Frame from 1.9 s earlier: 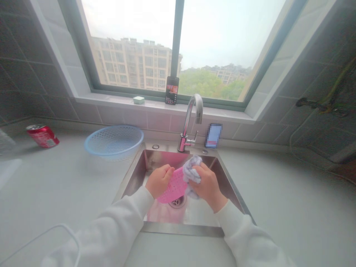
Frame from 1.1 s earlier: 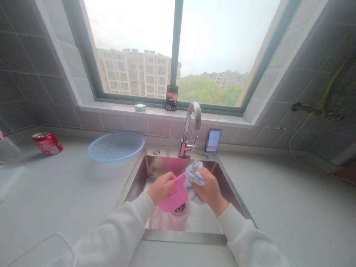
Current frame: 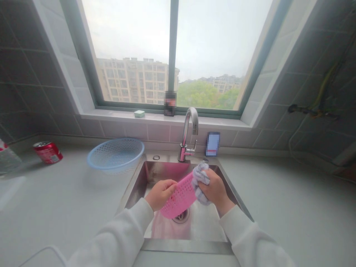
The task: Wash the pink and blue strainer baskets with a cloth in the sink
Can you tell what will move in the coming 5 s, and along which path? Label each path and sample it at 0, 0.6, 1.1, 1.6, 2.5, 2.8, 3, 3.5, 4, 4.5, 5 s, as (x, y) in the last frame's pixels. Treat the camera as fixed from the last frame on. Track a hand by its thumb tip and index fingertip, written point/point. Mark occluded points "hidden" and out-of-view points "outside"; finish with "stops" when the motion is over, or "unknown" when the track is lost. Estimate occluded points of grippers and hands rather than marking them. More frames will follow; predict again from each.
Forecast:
white and grey cloth: (201, 181) (197, 182) (201, 183) (187, 193) (189, 193) (197, 187) (189, 192) (202, 183) (199, 185) (195, 188) (202, 184)
left hand: (178, 186)/(179, 191) (176, 182)/(170, 190) (176, 183)/(172, 192) (176, 183)/(170, 192) (175, 182)/(168, 191) (174, 181)/(168, 190) (175, 181)/(169, 190) (173, 183)/(172, 191) (174, 181)/(167, 191) (175, 183)/(169, 192) (177, 185)/(178, 191)
right hand: (201, 180)/(200, 181) (195, 184)/(196, 186) (201, 180)/(200, 181) (189, 196)/(188, 197) (191, 194)/(192, 195) (196, 188)/(195, 188) (191, 196)/(190, 196) (202, 182)/(201, 181) (198, 184)/(197, 185) (195, 188)/(196, 189) (202, 180)/(201, 180)

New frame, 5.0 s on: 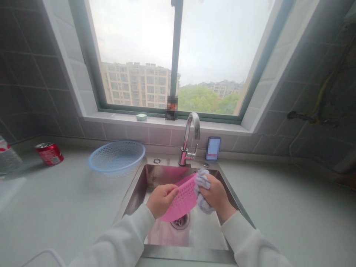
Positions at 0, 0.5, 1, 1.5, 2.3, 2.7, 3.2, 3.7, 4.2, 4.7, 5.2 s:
pink strainer basket: (180, 197) (178, 199) (179, 196) (179, 199) (177, 197) (175, 194) (175, 197) (179, 199) (179, 196) (181, 196) (173, 206)
white and grey cloth: (203, 189) (193, 196) (196, 193) (202, 190) (193, 197) (187, 203) (189, 201) (203, 190) (200, 192) (205, 190) (186, 202)
left hand: (177, 189)/(179, 196) (177, 189)/(173, 198) (177, 189)/(172, 198) (174, 192)/(176, 198) (176, 188)/(171, 198) (177, 189)/(170, 198) (177, 190)/(170, 198) (174, 190)/(173, 195) (177, 187)/(172, 199) stops
right hand: (202, 185)/(201, 184) (194, 196)/(194, 197) (195, 195)/(195, 196) (201, 188)/(200, 188) (193, 199)/(193, 200) (189, 206)/(189, 207) (190, 205)/(191, 206) (202, 188)/(199, 187) (199, 190)/(199, 192) (204, 186)/(202, 187) (190, 205)/(189, 206)

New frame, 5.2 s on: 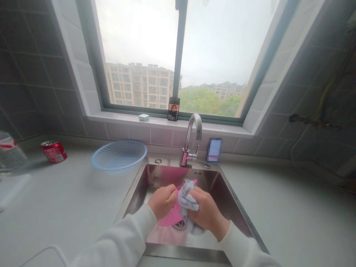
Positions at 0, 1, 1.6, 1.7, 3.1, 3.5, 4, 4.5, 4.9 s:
pink strainer basket: (175, 205) (177, 194) (178, 203) (177, 206) (181, 199) (180, 196) (182, 198) (182, 199) (182, 196)
white and grey cloth: (187, 202) (186, 205) (196, 193) (189, 201) (203, 192) (196, 196) (205, 192) (203, 193) (201, 193)
right hand: (191, 205)/(190, 206) (189, 211)/(188, 211) (196, 198)/(196, 198) (192, 203)/(192, 204) (201, 190)/(199, 190) (195, 196)/(195, 198) (205, 188)/(202, 188) (201, 191)/(200, 193) (200, 192)/(199, 193)

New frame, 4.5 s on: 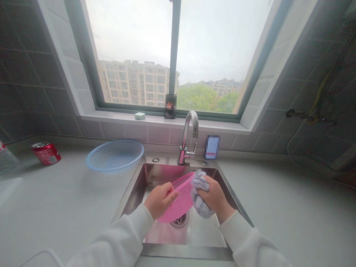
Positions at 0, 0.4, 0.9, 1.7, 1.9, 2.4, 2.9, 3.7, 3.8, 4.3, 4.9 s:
white and grey cloth: (200, 191) (198, 191) (200, 190) (200, 189) (206, 188) (196, 193) (200, 190) (190, 195) (186, 200) (188, 198) (203, 190)
left hand: (177, 192)/(171, 198) (177, 191)/(171, 199) (174, 192)/(175, 199) (175, 189)/(168, 199) (176, 190)/(177, 197) (175, 189)/(168, 197) (175, 189)/(167, 198) (172, 189)/(170, 197) (174, 187)/(168, 197) (175, 188)/(168, 197) (177, 191)/(178, 194)
right hand: (198, 189)/(197, 191) (198, 190)/(196, 191) (199, 188)/(197, 188) (199, 188)/(198, 189) (206, 182)/(202, 180) (196, 193)/(195, 193) (199, 189)/(198, 189) (191, 198)/(190, 199) (187, 202)/(187, 202) (189, 201)/(188, 201) (201, 186)/(198, 186)

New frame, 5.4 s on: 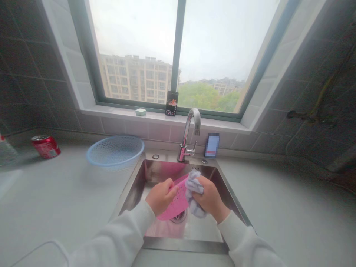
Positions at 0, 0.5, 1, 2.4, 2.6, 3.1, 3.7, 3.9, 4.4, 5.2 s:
pink strainer basket: (176, 197) (175, 194) (178, 194) (177, 192) (179, 194) (172, 195) (178, 190) (180, 191) (172, 196) (176, 195)
white and grey cloth: (194, 191) (188, 196) (198, 188) (194, 189) (200, 187) (181, 203) (198, 187) (204, 185) (184, 198) (188, 195)
left hand: (174, 187)/(171, 194) (174, 185)/(168, 193) (176, 185)/(178, 188) (176, 185)/(174, 193) (177, 186)/(178, 188) (173, 184)/(169, 194) (175, 184)/(169, 192) (177, 186)/(173, 194) stops
right hand: (194, 192)/(194, 193) (189, 199)/(190, 200) (199, 185)/(198, 185) (193, 190)/(194, 191) (200, 182)/(199, 183) (185, 204)/(184, 204) (197, 186)/(196, 187) (204, 180)/(201, 178) (187, 201)/(187, 201) (190, 198)/(190, 198)

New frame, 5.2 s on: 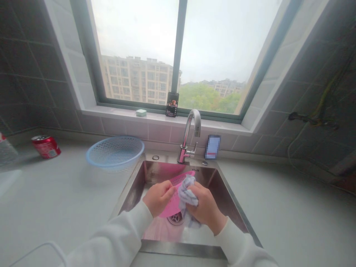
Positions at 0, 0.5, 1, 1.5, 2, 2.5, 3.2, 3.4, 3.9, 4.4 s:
white and grey cloth: (187, 197) (202, 188) (187, 196) (180, 202) (184, 197) (202, 186) (195, 190) (187, 196) (192, 191) (198, 189)
left hand: (175, 187)/(170, 196) (175, 188)/(170, 196) (171, 188)/(170, 194) (173, 184)/(167, 194) (173, 184)/(166, 194) (174, 186)/(176, 187) (174, 185)/(168, 194) stops
right hand: (189, 200)/(190, 200) (201, 183)/(199, 182) (189, 199)/(189, 200) (184, 204)/(184, 204) (185, 201)/(185, 202) (202, 183)/(199, 181) (194, 191)/(194, 191) (189, 197)/(190, 198) (192, 192)/(192, 193) (197, 187)/(197, 188)

